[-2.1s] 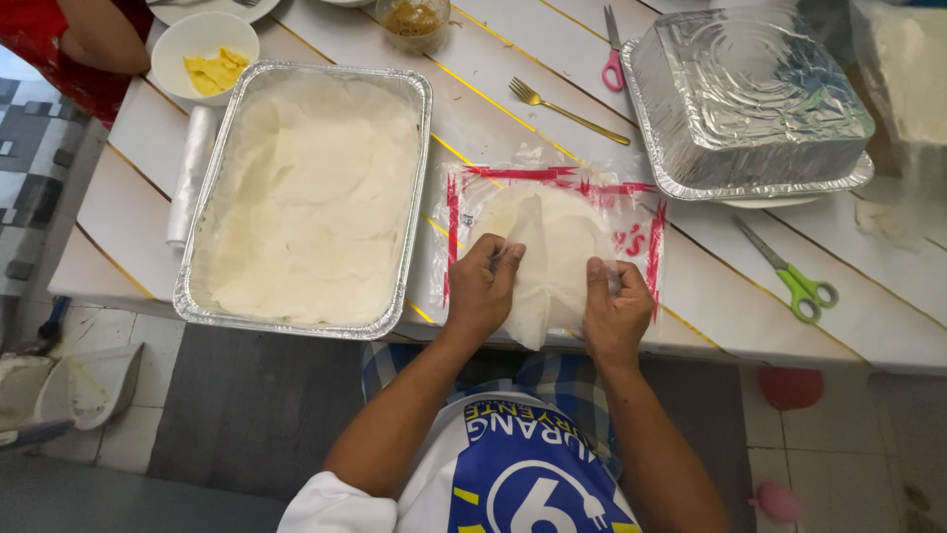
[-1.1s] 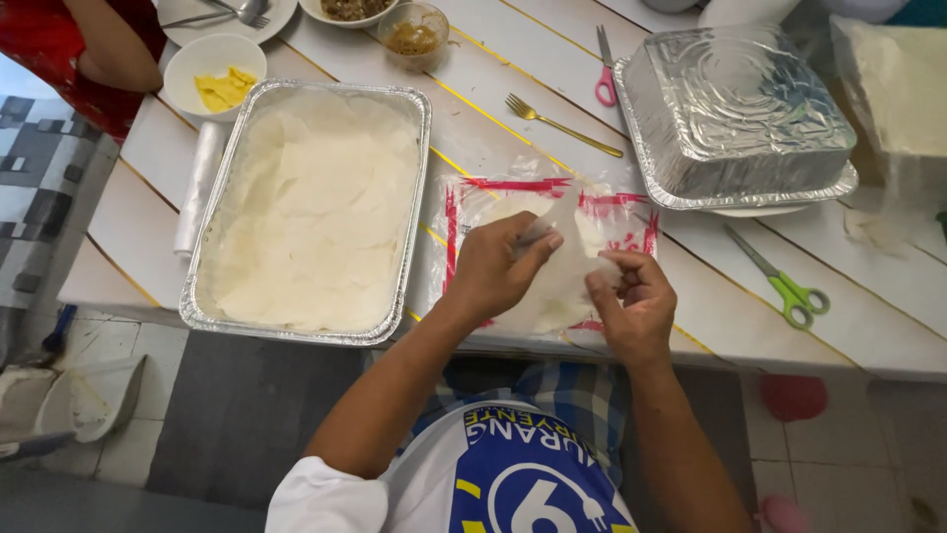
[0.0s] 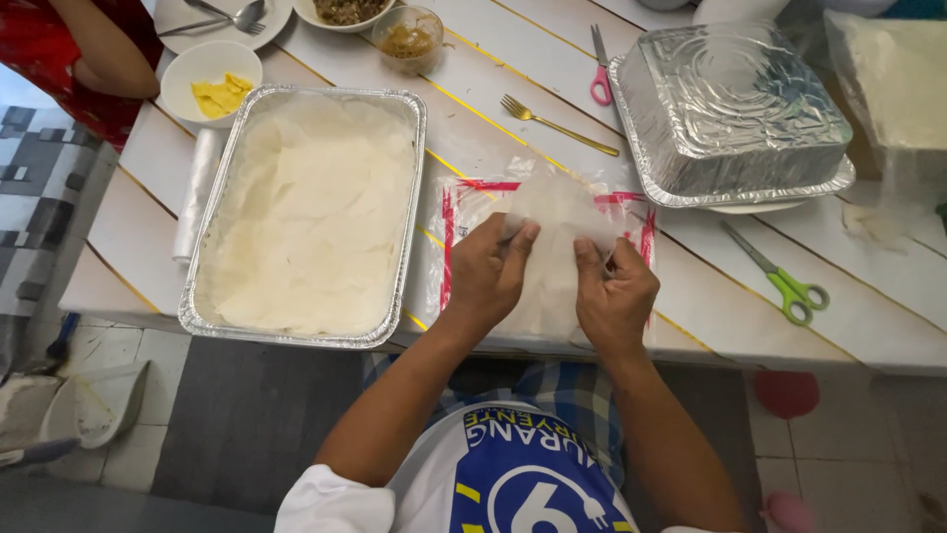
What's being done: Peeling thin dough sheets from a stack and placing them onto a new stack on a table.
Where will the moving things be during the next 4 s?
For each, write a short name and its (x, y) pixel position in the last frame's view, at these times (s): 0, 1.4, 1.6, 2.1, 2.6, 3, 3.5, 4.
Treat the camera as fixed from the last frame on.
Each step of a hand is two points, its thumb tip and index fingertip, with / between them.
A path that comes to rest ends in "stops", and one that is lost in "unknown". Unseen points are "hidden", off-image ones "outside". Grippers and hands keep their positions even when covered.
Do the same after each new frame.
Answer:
thin round dough sheet: (539, 255) (522, 255) (522, 255) (518, 259) (517, 266) (519, 278) (500, 292) (489, 300)
thin round dough sheet: (565, 252) (579, 259) (578, 259) (575, 266) (572, 268) (585, 276) (555, 286) (557, 307)
left hand: (533, 227)/(529, 240) (497, 218)/(499, 238) (495, 220)/(497, 237) (489, 220)/(492, 237) (496, 225)/(490, 235) (528, 230)/(520, 224) (525, 231)/(524, 230) (499, 229)/(494, 239)
right hand: (587, 244)/(590, 255) (606, 247)/(604, 256) (607, 246)/(603, 254) (607, 254)/(605, 263) (602, 258)/(601, 263) (607, 254)/(607, 252) (573, 262)/(583, 257) (578, 259)/(579, 266)

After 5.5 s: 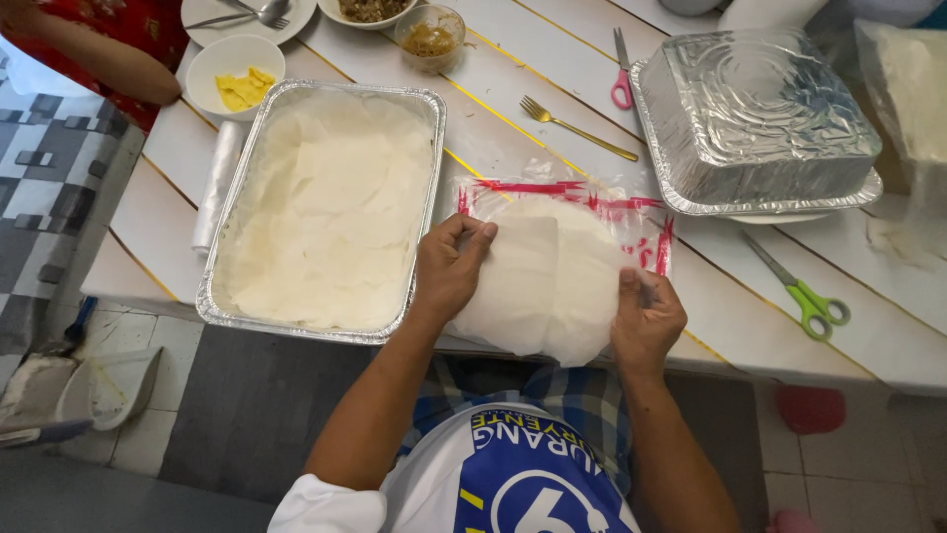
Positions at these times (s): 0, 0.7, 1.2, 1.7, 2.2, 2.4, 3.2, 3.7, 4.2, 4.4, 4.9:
thin round dough sheet: (506, 286) (509, 285) (504, 281) (497, 281) (487, 282) (475, 277) (374, 355) (333, 305) (318, 238) (323, 230) (312, 240)
left hand: (492, 224)/(490, 238) (484, 222)/(484, 235) (472, 220)/(473, 235) (461, 221)/(460, 237) (448, 220)/(448, 238) (432, 220)/(436, 238) (379, 328)/(377, 326) (318, 259)/(316, 257) (305, 170)/(298, 177) (312, 163)/(311, 160) (286, 192)/(284, 190)
right hand: (627, 267)/(623, 280) (640, 265)/(636, 280) (646, 267)/(640, 283) (644, 267)/(639, 284) (647, 266)/(641, 281) (647, 267)/(642, 282) (631, 270)/(633, 271) (629, 271)/(630, 271) (629, 268)/(629, 278) (630, 271)/(629, 278) (597, 259)/(599, 255)

